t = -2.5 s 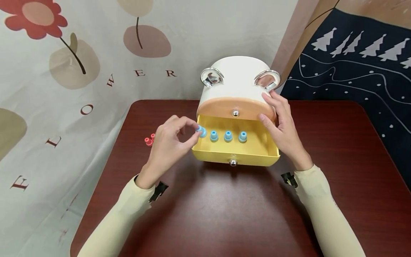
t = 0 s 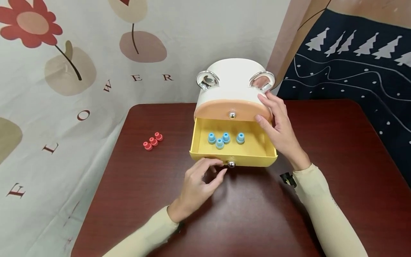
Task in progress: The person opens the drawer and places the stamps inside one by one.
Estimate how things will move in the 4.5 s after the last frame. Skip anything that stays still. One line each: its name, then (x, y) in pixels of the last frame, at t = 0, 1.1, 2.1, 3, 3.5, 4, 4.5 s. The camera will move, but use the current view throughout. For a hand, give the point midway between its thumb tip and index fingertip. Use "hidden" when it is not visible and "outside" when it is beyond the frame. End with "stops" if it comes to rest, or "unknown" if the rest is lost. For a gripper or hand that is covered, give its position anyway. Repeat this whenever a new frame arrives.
yellow drawer: (234, 148) (232, 136) (232, 128) stops
pale green drawer: hidden hidden (234, 136) (234, 136) (229, 136) (230, 137) (229, 144)
left hand: (218, 167) (226, 146) (227, 132) (223, 138) (224, 140) (225, 141) (225, 155)
right hand: (252, 107) (253, 108) (252, 111) (248, 108) (244, 112) stops

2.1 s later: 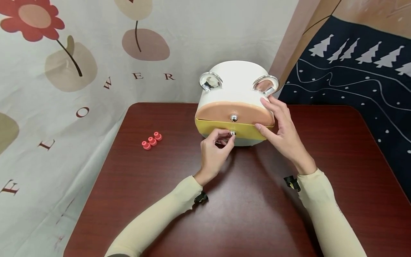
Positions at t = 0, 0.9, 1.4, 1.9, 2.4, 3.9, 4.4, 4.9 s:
pale green drawer: (244, 142) (244, 142) (232, 139) (232, 140) (231, 147) (231, 154) stops
left hand: (228, 134) (224, 140) (225, 142) (226, 143) (225, 157) (212, 176) (187, 159) (155, 140)

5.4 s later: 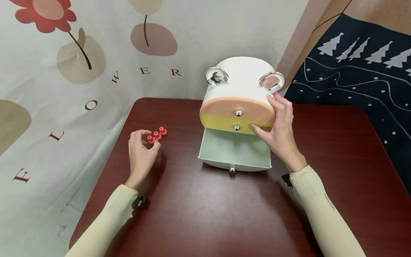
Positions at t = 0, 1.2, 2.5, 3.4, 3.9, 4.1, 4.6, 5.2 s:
red stamp: (151, 139) (155, 147) (205, 139) (226, 145) (230, 146) stops
left hand: (146, 138) (147, 145) (197, 137) (219, 143) (224, 145) (225, 145) (222, 143) (205, 137)

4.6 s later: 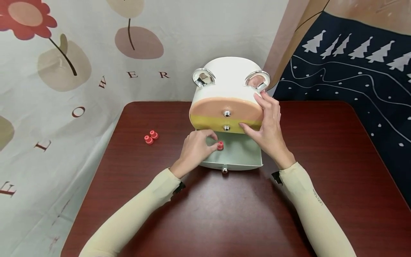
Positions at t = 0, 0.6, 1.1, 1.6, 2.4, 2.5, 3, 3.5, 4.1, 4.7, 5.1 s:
red stamp: (148, 140) (148, 140) (148, 140) (148, 140) (148, 140) (151, 139) (154, 147) (161, 143) (182, 140) (202, 140) (214, 144)
left hand: (213, 144) (195, 138) (168, 131) (151, 133) (145, 142) (145, 142) (145, 147) (153, 144) (171, 139) (193, 140) (206, 144)

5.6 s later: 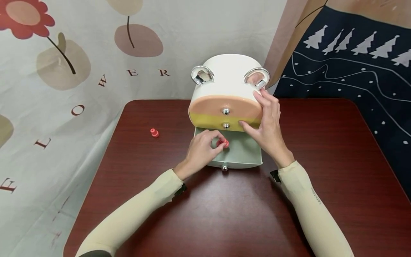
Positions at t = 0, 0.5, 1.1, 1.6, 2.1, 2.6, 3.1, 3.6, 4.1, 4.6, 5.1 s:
red stamp: (154, 133) (154, 133) (154, 133) (154, 133) (154, 133) (154, 133) (154, 133) (154, 133) (156, 134) (161, 139) (170, 137)
left hand: (219, 144) (225, 144) (225, 144) (216, 142) (199, 136) (172, 132) (152, 134) (152, 137) (151, 136) (153, 138) (161, 137)

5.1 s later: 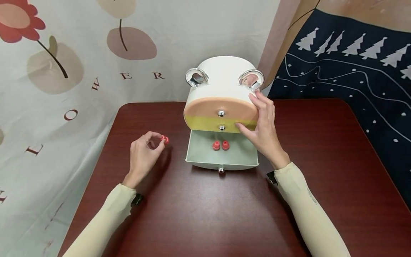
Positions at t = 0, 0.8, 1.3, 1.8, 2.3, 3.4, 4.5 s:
red stamp: (165, 140) (181, 140) (195, 143) (213, 149) (222, 155) (224, 148) (224, 148)
left hand: (157, 139) (173, 139) (187, 142) (205, 150) (215, 156) (211, 152) (215, 160)

